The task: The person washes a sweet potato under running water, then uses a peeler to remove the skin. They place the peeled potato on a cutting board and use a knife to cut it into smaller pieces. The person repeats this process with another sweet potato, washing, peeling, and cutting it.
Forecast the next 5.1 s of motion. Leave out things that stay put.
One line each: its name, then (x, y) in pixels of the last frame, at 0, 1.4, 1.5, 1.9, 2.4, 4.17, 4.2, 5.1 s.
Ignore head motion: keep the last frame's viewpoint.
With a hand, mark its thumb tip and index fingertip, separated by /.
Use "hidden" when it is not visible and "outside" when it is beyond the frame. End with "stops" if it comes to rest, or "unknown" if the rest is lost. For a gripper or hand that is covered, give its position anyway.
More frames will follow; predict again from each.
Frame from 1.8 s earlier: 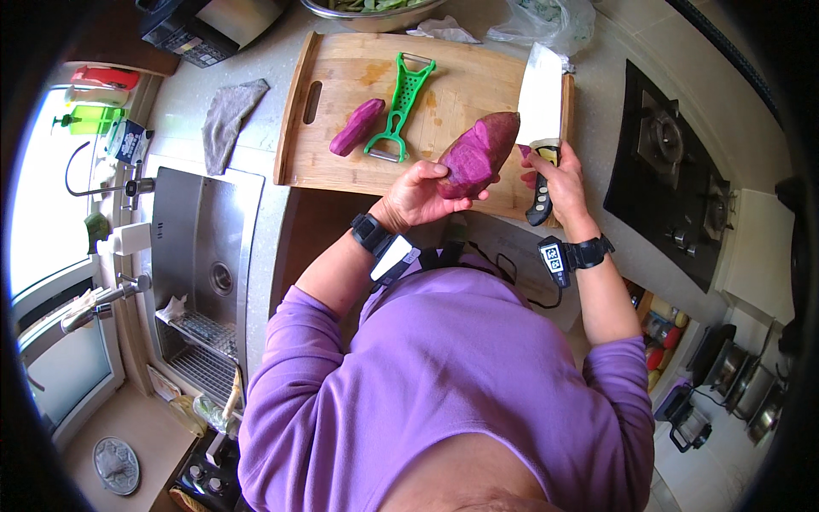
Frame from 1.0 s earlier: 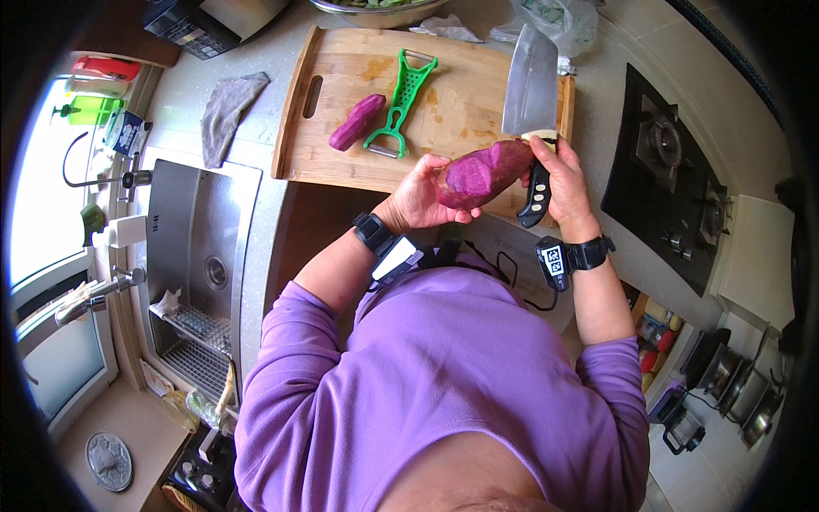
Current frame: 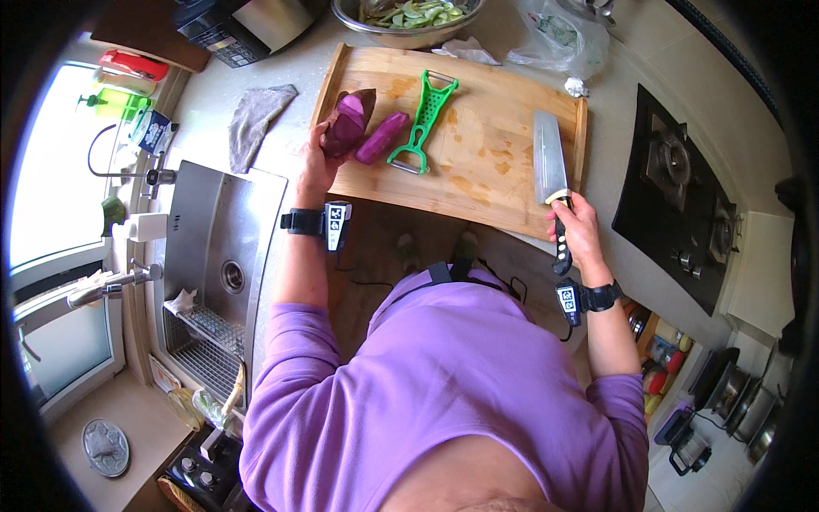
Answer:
small peeled purple sweet potato: (383, 137) (383, 137) (383, 137) (383, 137) (387, 127) (507, 182) stops
black-handled kitchen knife: (553, 179) (580, 168) (582, 182) (582, 204) (549, 184) (557, 198) (556, 197) (543, 199)
left hand: (323, 122)/(337, 120) (426, 151)/(421, 139) (470, 175)/(466, 152) (539, 179)/(543, 148) (388, 139)/(379, 115) (504, 193)/(494, 178) (504, 193)/(493, 176) (496, 192)/(492, 174)
right hand: (555, 202)/(552, 201) (582, 193)/(578, 190) (583, 204)/(578, 204) (582, 230)/(579, 223) (551, 214)/(557, 197) (564, 231)/(568, 221) (563, 231)/(568, 221) (553, 227)/(562, 228)

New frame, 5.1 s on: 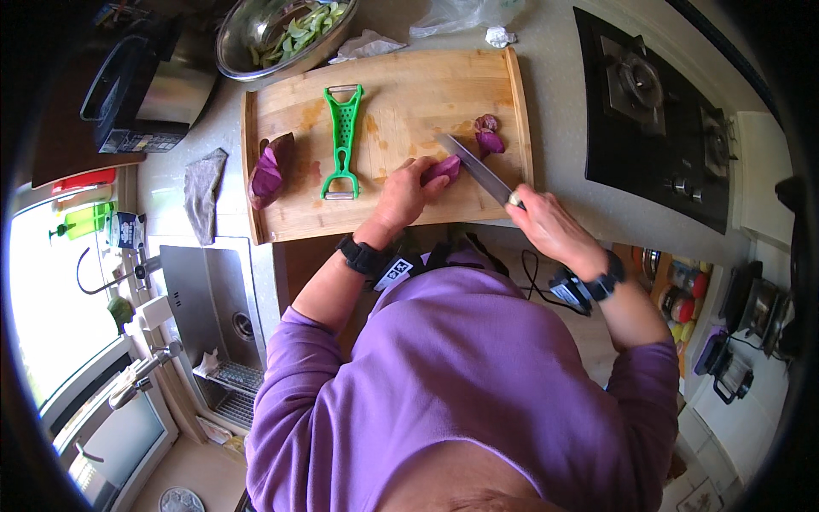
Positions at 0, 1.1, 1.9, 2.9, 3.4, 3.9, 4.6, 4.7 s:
small peeled purple sweet potato: (442, 172) (371, 195) (311, 233) (365, 171) (359, 169) (365, 175) (379, 164) (384, 162)
black-handled kitchen knife: (489, 180) (463, 141) (457, 143) (457, 143) (460, 140) (459, 138) (442, 171) (446, 172)
green vegetable peeler: (343, 141) (343, 141) (359, 131) (545, 119) (549, 130) stops
left hand: (444, 182)/(435, 164) (352, 199)/(382, 165) (298, 215)/(335, 199) (348, 164)/(382, 153) (350, 171)/(372, 155) (366, 183)/(371, 155) (405, 171)/(386, 144) (411, 169)/(394, 142)
right hand: (511, 205)/(521, 202) (489, 179)/(489, 149) (363, 154)/(372, 110) (532, 137)/(541, 118) (483, 182)/(486, 142) (484, 175)/(486, 140) (483, 193)/(471, 207) (488, 192)/(475, 206)

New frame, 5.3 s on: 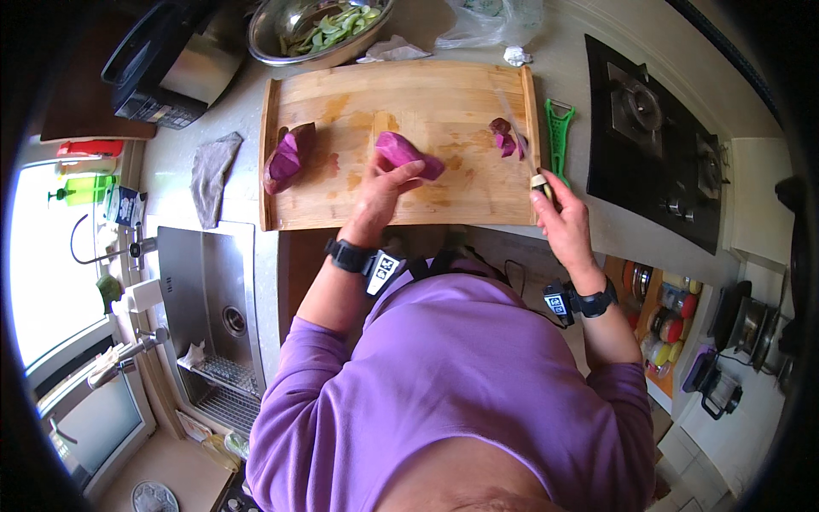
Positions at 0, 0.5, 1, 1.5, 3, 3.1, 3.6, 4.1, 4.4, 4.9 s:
large purple sweet potato with skin: (288, 157) (288, 157) (288, 157) (288, 157) (352, 198) (350, 198) (350, 198) (358, 198) (357, 199) (362, 194)
small peeled purple sweet potato: (408, 155) (368, 151) stops
black-handled kitchen knife: (525, 154) (523, 175) (511, 198) (498, 181) (338, 162) stops
left hand: (419, 164)/(409, 147) (439, 171)/(423, 127) (543, 169)/(550, 141) (414, 150)/(390, 116) (382, 235)/(369, 158) (374, 232)/(370, 165) (372, 224)/(374, 166) (381, 208)/(378, 164) (384, 206)/(382, 165) (369, 192)/(385, 163)
right hand: (534, 195)/(536, 176) (534, 224)/(538, 190) (529, 233)/(534, 205) (518, 203)/(513, 202) (420, 156)/(416, 150) (424, 159)/(419, 154) (455, 157)/(441, 159) (461, 164)/(443, 189) (455, 164)/(441, 187) (452, 164)/(439, 187)

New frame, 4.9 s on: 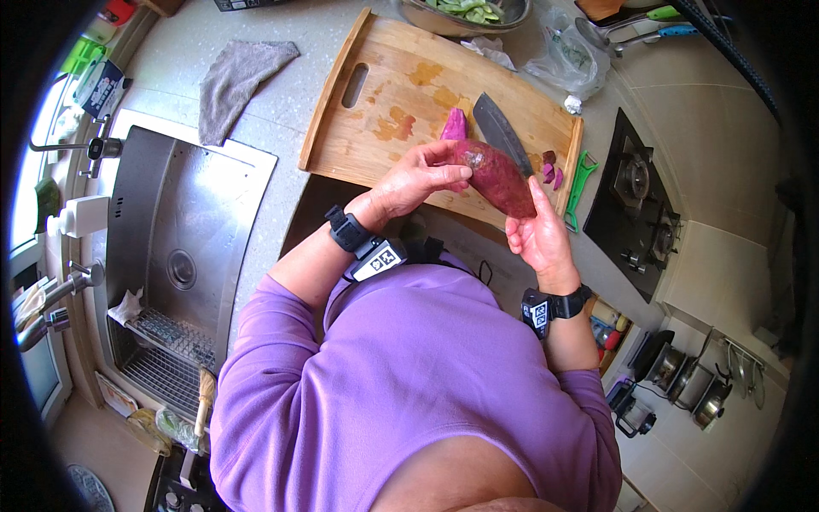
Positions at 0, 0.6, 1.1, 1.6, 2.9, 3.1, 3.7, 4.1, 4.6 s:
large purple sweet potato with skin: (495, 179) (478, 172) (469, 182) (489, 195) (524, 192) (529, 193) (526, 203) (528, 201) (536, 208)
black-handled kitchen knife: (507, 143) (507, 143) (511, 156) (534, 168) (566, 222) (558, 220) (558, 205) (557, 198) (601, 213)
left hand: (467, 174)/(475, 152) (482, 182)/(477, 142) (456, 187)/(485, 155) (491, 217)/(489, 167) (502, 229)/(507, 226) (516, 223)/(512, 224) (522, 216)/(514, 220) (526, 219)/(518, 218) (527, 229)/(529, 209)
right hand: (539, 180)/(511, 192) (510, 190)/(489, 207) (503, 195)/(526, 173) (520, 197)/(531, 182) (534, 253)/(548, 228) (531, 254)/(541, 232) (534, 231)/(539, 223) (530, 226)/(533, 219) (547, 237)/(546, 228)

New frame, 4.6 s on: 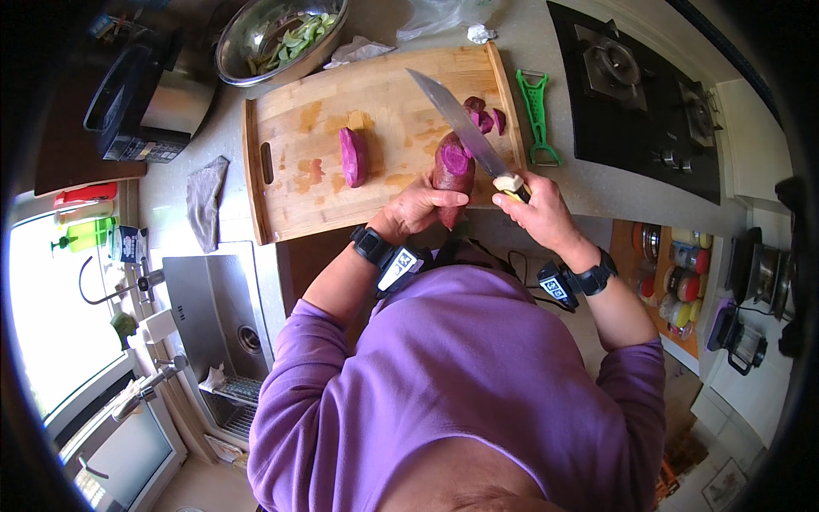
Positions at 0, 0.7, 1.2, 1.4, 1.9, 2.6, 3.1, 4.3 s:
black-handled kitchen knife: (480, 145) (471, 186) (470, 188) (465, 183) (457, 160) (469, 175) (489, 179) (492, 138)
left hand: (466, 198)/(470, 173) (471, 194)/(466, 177) (468, 192)/(465, 178) (468, 192)/(464, 172) (470, 195)/(433, 175) (462, 191)/(459, 179) (462, 177)/(451, 199) (446, 211)/(457, 180)
right hand: (497, 195)/(496, 185) (512, 219)/(515, 200) (511, 219)/(516, 209) (504, 209)/(509, 205) (493, 182)/(494, 185) (504, 216)/(509, 202) (529, 218)/(532, 208) (510, 187)/(519, 189)

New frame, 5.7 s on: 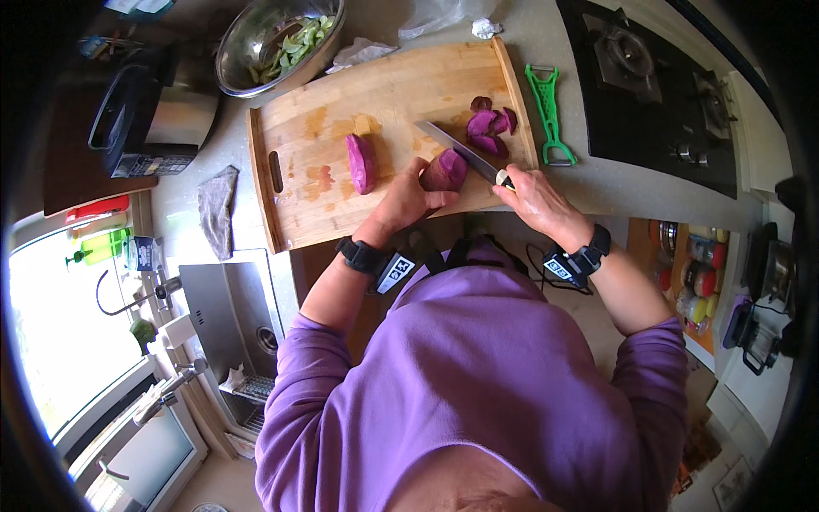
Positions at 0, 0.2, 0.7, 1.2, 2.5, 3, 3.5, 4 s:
large purple sweet potato with skin: (444, 173) (457, 178) (460, 177) (437, 154) (460, 184) (426, 164) (426, 164) (439, 159)
black-handled kitchen knife: (476, 160) (501, 135) (510, 143) (511, 132) (498, 87) (465, 186) (471, 189) (490, 153)
left hand: (457, 201)/(435, 170) (457, 217)/(455, 158) (463, 220)/(463, 147) (410, 158)/(456, 139) (438, 194)/(463, 176) (435, 188)/(436, 177) (436, 190)/(437, 183) (444, 179)/(451, 172)
right hand: (499, 188)/(512, 184) (517, 167)/(524, 173) (519, 182)/(527, 186) (504, 182)/(510, 169) (501, 140)/(502, 121) (511, 217)/(504, 185) (519, 216)/(511, 186) (508, 193)/(513, 186)

